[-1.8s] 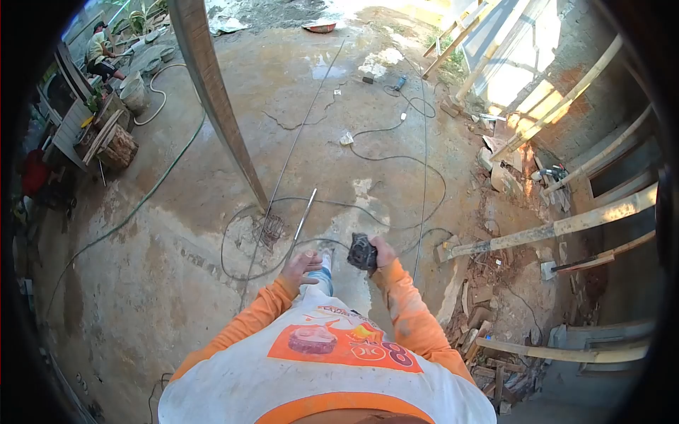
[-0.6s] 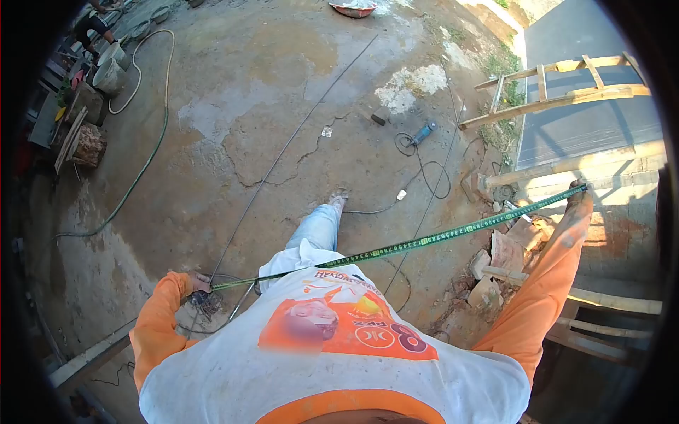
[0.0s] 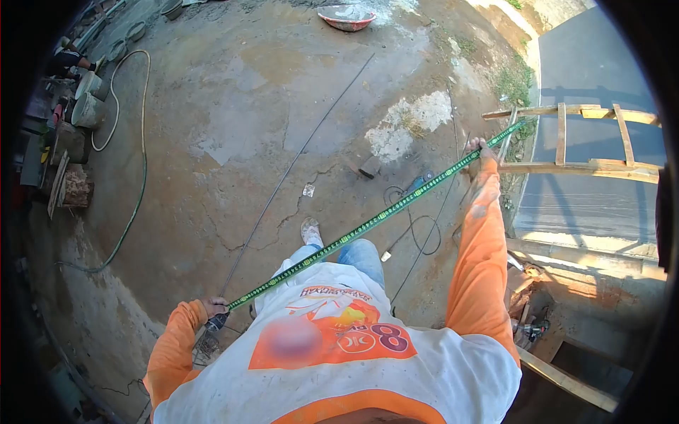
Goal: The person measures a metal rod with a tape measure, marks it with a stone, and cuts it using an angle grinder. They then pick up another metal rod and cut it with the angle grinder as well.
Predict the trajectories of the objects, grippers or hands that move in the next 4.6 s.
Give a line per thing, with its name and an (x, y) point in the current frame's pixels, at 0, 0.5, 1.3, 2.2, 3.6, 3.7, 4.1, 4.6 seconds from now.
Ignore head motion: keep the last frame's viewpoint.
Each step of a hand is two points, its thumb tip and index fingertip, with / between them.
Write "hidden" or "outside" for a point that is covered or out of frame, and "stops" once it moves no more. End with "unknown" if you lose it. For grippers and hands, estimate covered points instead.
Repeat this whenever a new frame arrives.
tape measure with black case and green blade: (216, 319) (300, 199) (321, 148) (286, 178) (275, 209) stops
left hand: (226, 310)/(230, 310) (302, 192)/(301, 193) (321, 144)/(323, 144) (288, 168)/(287, 173) (274, 198)/(272, 205) stops
right hand: (482, 139)/(478, 138) (351, 108)/(350, 109) (342, 106)/(343, 108) (336, 161)/(337, 165) (314, 173)/(318, 173) (314, 168)/(317, 168) (322, 149)/(324, 147) (325, 154)/(326, 153)

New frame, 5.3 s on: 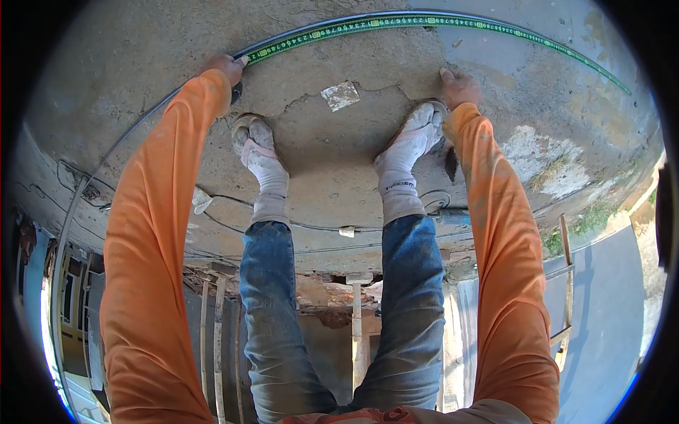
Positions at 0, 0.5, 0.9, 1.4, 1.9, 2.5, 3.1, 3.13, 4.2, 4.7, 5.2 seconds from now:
tape measure with black case and green blade: (234, 92) (236, 90) (238, 90) (238, 90) (238, 90) (238, 91) (240, 91) (241, 91) (240, 92) (230, 97) (262, 379)
left hand: (246, 58)/(232, 69) (249, 58)/(234, 68) (248, 59)/(233, 66) (246, 58)/(233, 66) (247, 60)/(234, 68) (248, 59)/(233, 67) (248, 59)/(232, 67) (248, 59)/(232, 67) (247, 59)/(232, 68) (243, 64)/(233, 75) (295, 325)/(283, 330)
right hand: (441, 71)/(446, 73) (440, 69)/(448, 73) (331, 144)/(342, 140) (333, 139)/(343, 140) (331, 143)/(339, 142) (333, 142)/(341, 142) (376, 9)/(383, 11) (375, 10)/(382, 12) (376, 12)/(385, 14) (402, 25)/(411, 34) (627, 204)/(612, 165)

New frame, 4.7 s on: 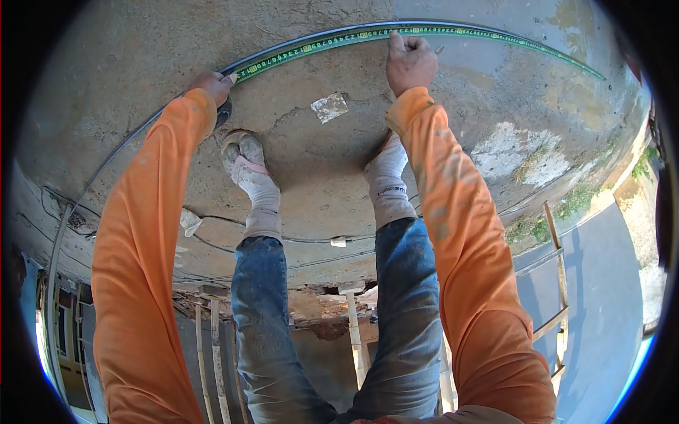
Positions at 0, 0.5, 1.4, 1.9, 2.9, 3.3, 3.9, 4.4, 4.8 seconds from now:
tape measure with black case and green blade: (223, 112) (273, 350) outside outside outside (362, 412) (345, 423) outside (360, 419)
left hand: (232, 79)/(221, 91) (315, 338)/(301, 344) outside outside outside outside outside outside outside
right hand: (393, 36)/(400, 44) (610, 182)/(592, 150) (549, 387)/(547, 389) (478, 399)/(472, 396) outside outside outside outside outside

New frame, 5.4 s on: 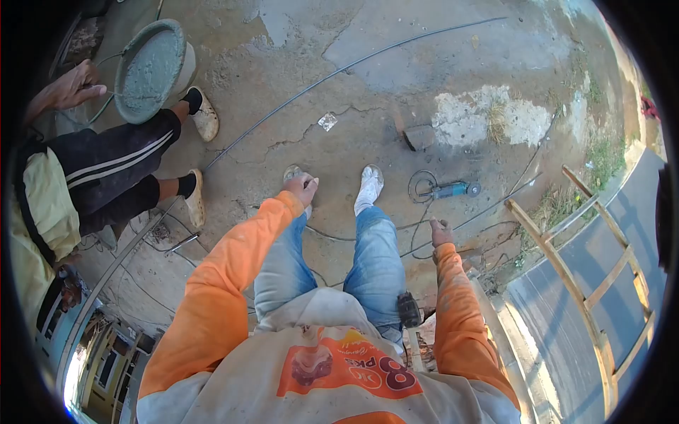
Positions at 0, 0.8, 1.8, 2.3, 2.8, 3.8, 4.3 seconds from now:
long thin metal rod: (253, 128) (279, 107) (278, 117) (281, 125) (285, 122) (275, 118) (275, 118)
grey stone block: (419, 138) (402, 133) (320, 99) stops
left hand: (316, 178)/(311, 179) (279, 109)/(277, 104) (279, 120)/(276, 117) (282, 125)/(280, 122) (286, 122)/(284, 116) (382, 163)/(387, 157) (418, 204)/(420, 197)
right hand: (432, 212)/(440, 215) (404, 124)/(428, 136) (312, 114)/(333, 97) (311, 114)/(334, 97) (362, 150)/(380, 138) (413, 247)/(415, 253) (460, 185)/(463, 198)

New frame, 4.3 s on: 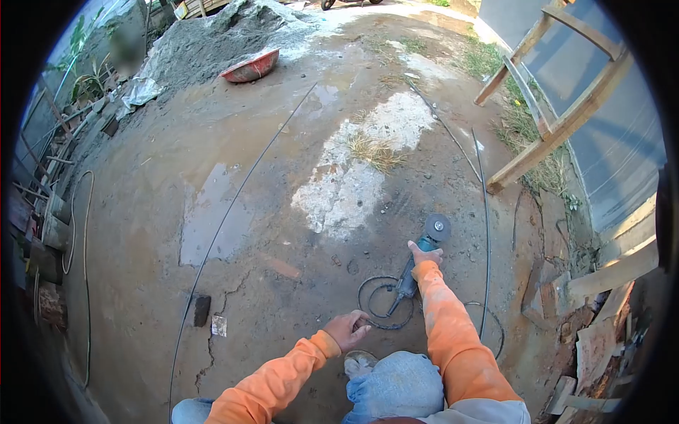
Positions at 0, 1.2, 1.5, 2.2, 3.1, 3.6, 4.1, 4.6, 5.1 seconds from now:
long thin metal rod: (178, 339) (178, 339) (178, 339) (178, 339) (178, 339) (178, 339) (178, 339) (178, 339) (228, 298)
teal angle grinder: (421, 258) (152, 259) (117, 289) (138, 304) (182, 281) (175, 286) (174, 288) (177, 284) (202, 276)
left hand: (368, 329)/(365, 318) (192, 329)/(184, 300) (142, 344)/(144, 310) (171, 328)/(173, 308) (176, 319)/(187, 301) (167, 322)/(183, 308) (167, 325)/(180, 308) (204, 313)/(206, 304) (162, 323)/(159, 320)
right hand: (411, 243)/(440, 250) (142, 281)/(164, 259) (115, 257)/(135, 242) (144, 268)/(169, 278) (153, 272)/(176, 276) (156, 270)/(173, 283) (150, 268)/(168, 285) (169, 292)/(196, 278) (197, 293)/(208, 274)

